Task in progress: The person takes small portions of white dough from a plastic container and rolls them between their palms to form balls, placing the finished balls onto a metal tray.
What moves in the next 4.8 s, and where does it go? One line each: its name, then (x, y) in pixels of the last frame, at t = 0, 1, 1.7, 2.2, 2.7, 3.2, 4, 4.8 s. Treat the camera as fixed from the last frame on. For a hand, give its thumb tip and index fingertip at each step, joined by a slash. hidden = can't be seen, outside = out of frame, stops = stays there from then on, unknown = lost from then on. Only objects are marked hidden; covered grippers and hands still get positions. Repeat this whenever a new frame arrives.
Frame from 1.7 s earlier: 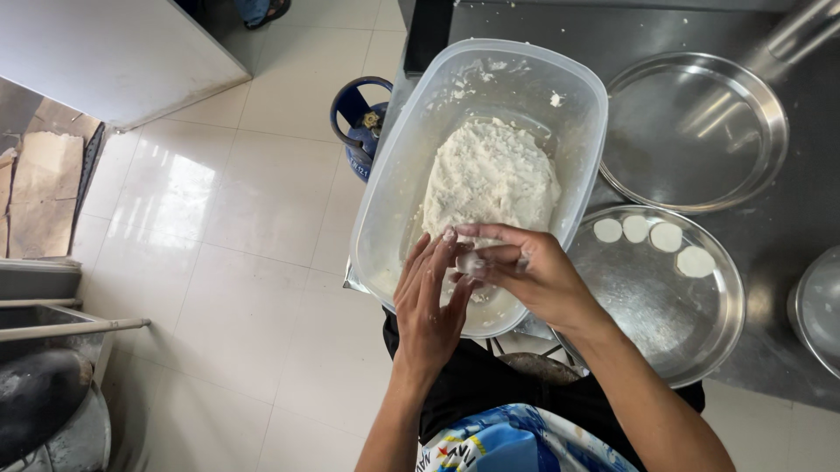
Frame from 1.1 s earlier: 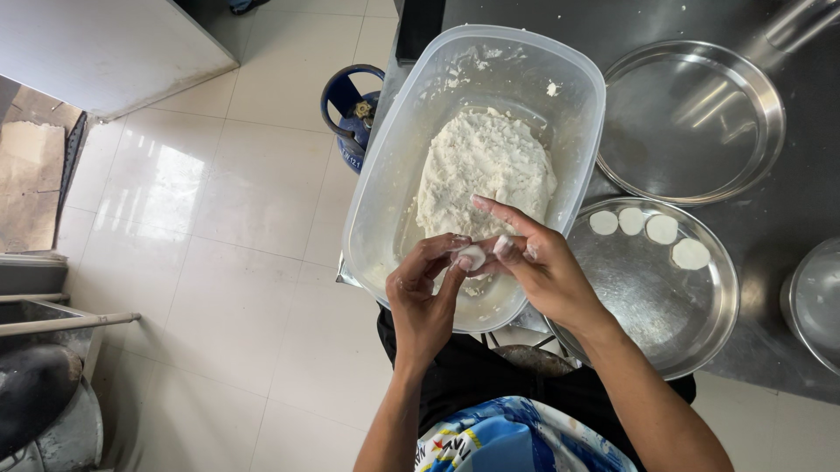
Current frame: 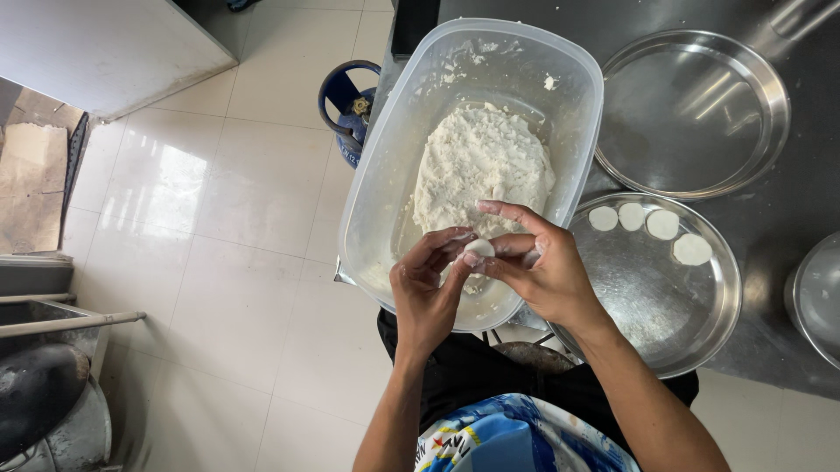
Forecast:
small white dough piece: (480, 249) (593, 250) (595, 282) (568, 234) (580, 227) stops
small white dough piece: hidden hidden hidden hidden hidden hidden (505, 218) (453, 282)
left hand: (473, 255)/(467, 233) (609, 262)/(599, 226) (598, 289)/(594, 272) (576, 322)/(560, 289) (587, 357)/(577, 326) (482, 308)/(471, 295) (480, 259)/(488, 220) (418, 226)/(458, 204)
right hand: (473, 265)/(477, 207) (616, 255)/(629, 213) (608, 285)/(611, 250) (576, 241)/(575, 205) (570, 219)/(568, 197) (512, 207)/(488, 195) (509, 229)/(504, 206) (476, 295)/(454, 282)

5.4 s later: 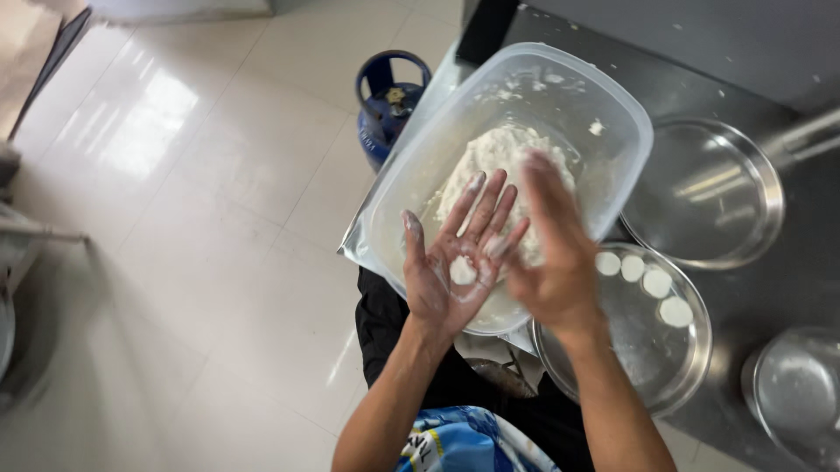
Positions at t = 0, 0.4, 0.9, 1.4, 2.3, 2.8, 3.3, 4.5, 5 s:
small white dough piece: (462, 270) hidden hidden hidden (613, 317) (642, 314) (647, 318) (648, 315) (637, 330)
left hand: (403, 216)/(485, 181) (424, 219)/(491, 184) (445, 242)/(523, 208) (508, 250)/(546, 231) (640, 332)/(618, 253) (626, 319)/(633, 299) (647, 328)/(641, 302) (622, 320)/(627, 310) (627, 340)/(620, 310)
right hand: (491, 246)/(503, 195) (426, 317)/(418, 227) (444, 379)/(420, 263) (486, 345)/(493, 239) (598, 317)/(620, 283) (659, 335)/(646, 299) (697, 353)/(659, 314) (665, 354)/(724, 327) (630, 348)/(663, 316)

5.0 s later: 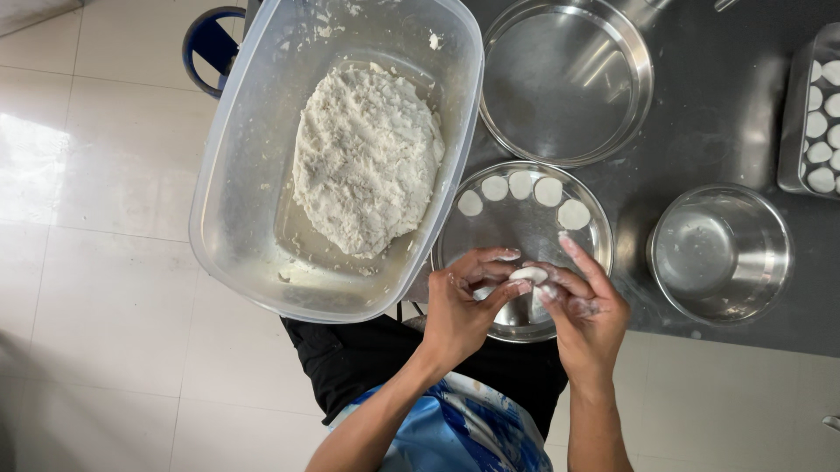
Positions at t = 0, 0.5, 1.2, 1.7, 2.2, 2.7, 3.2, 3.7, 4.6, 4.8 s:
small white dough piece: (529, 275) (516, 276) (502, 270) (498, 230) (491, 215) stops
left hand: (526, 284)/(516, 251) (511, 290)/(500, 256) (500, 269)/(492, 255) (486, 268)/(469, 242) (479, 280)/(465, 251) (480, 280)/(466, 251) (453, 246)/(503, 237) (482, 210)/(571, 195) (462, 267)/(476, 154) (351, 146)/(300, 63)
right hand: (537, 286)/(564, 239) (535, 276)/(543, 242) (508, 284)/(529, 237) (504, 241)/(517, 212) (499, 229)/(506, 205) (516, 236)/(522, 206) (670, 246)/(679, 267) (513, 337)/(523, 286) (457, 217)/(390, 196) (419, 157)/(422, 146)

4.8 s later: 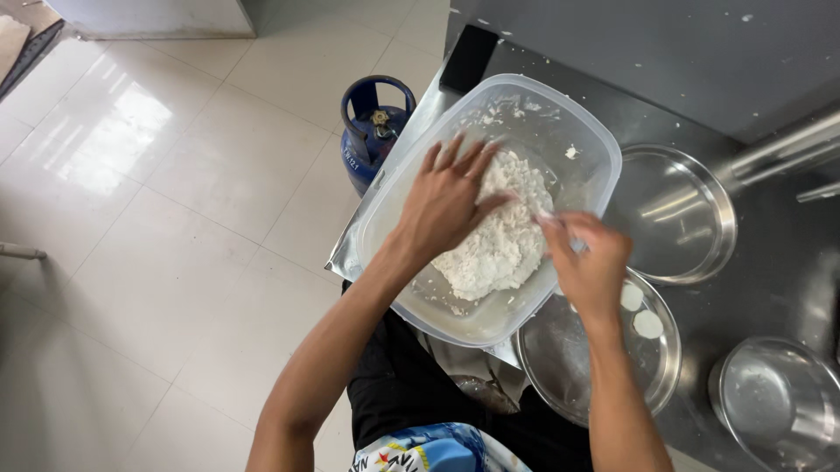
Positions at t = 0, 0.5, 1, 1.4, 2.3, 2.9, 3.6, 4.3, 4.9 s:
small white dough piece: hidden hidden hidden (522, 190) (436, 234) (440, 251) hidden hidden (506, 262)
left hand: (520, 198)/(504, 132) (449, 198)/(451, 177) (454, 202)/(454, 184) (470, 190)/(467, 169) (411, 184)/(455, 167) (384, 202)/(449, 178) (431, 221)/(508, 191) (444, 228)/(516, 191) (451, 236)/(514, 242)
right hand: (548, 227)/(546, 222) (508, 194)/(498, 179) (518, 200)/(509, 194) (526, 197)/(523, 180) (513, 224)/(510, 196) (530, 241)/(510, 232) (431, 346)/(401, 242) (436, 328)/(414, 237) (503, 243)/(538, 174)

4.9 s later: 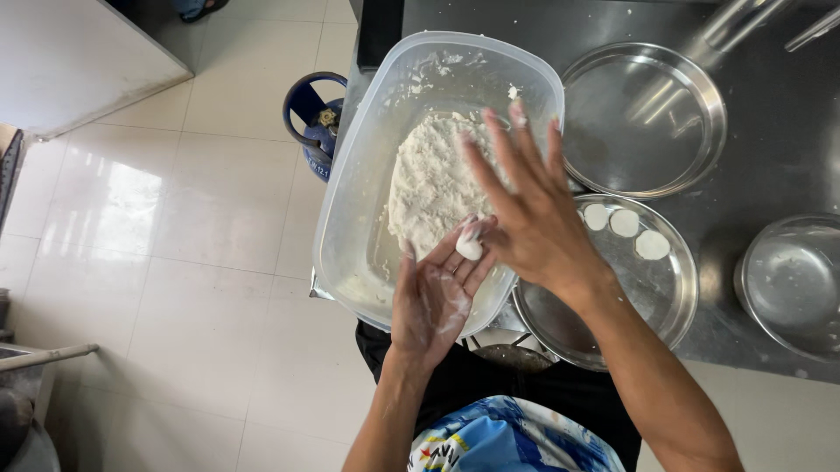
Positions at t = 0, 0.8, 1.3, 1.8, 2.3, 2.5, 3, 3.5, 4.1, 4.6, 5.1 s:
small white dough piece: (469, 245) (598, 293) (609, 297) (617, 296) (623, 292) (632, 295) (619, 293) (594, 293) (506, 286) (551, 281) (573, 281)
left hand: (404, 238)/(473, 218) (593, 311)/(599, 271) (607, 302)/(603, 281) (613, 287)/(611, 280) (631, 296)/(630, 274) (625, 290)/(631, 273) (610, 293)/(609, 273) (592, 302)/(587, 284) (504, 296)/(488, 275) (548, 287)/(551, 263) (567, 288)/(566, 240)
right hand: (461, 225)/(467, 144) (594, 298)/(593, 265) (643, 299)/(627, 271) (684, 294)/(638, 272) (670, 297)/(642, 270) (627, 306)/(641, 268) (613, 308)/(652, 258) (642, 274)/(655, 235) (540, 287)/(529, 260) (570, 290)/(563, 272) (588, 290)/(579, 268)

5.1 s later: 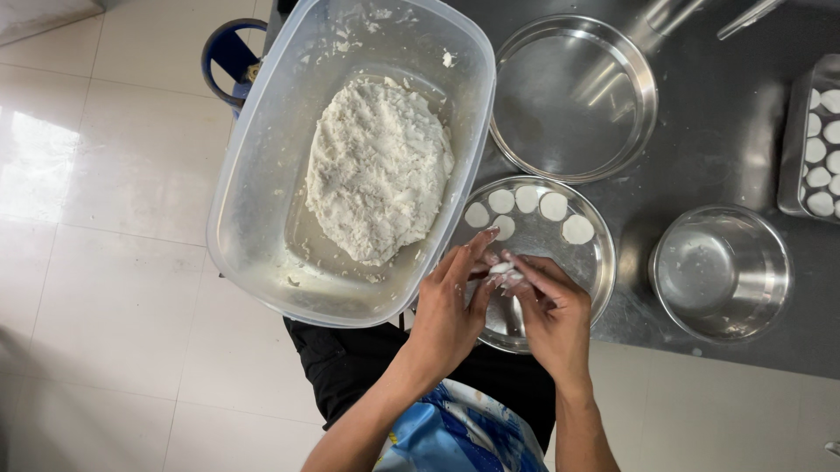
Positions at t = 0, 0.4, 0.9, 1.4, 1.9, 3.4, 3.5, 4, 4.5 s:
small white dough piece: (501, 269) (528, 275) (537, 273) (532, 229) stops
small white dough piece: hidden hidden hidden hidden hidden (424, 187) (408, 186) (345, 258) (311, 267)
left hand: (493, 277)/(494, 228) (520, 276)/(515, 241) (523, 275)/(524, 250) (511, 277)/(507, 252) (503, 276)/(502, 252) (336, 291)/(321, 258) (296, 274)/(317, 231) (299, 206)/(339, 192) (239, 232)/(300, 194)
right hand: (517, 277)/(510, 254) (540, 275)/(532, 260) (534, 283)/(534, 267) (542, 231)/(543, 218) (547, 239)/(551, 219) (425, 198)/(423, 188) (413, 207)/(408, 179) (376, 277)/(358, 263) (429, 165)/(427, 156)

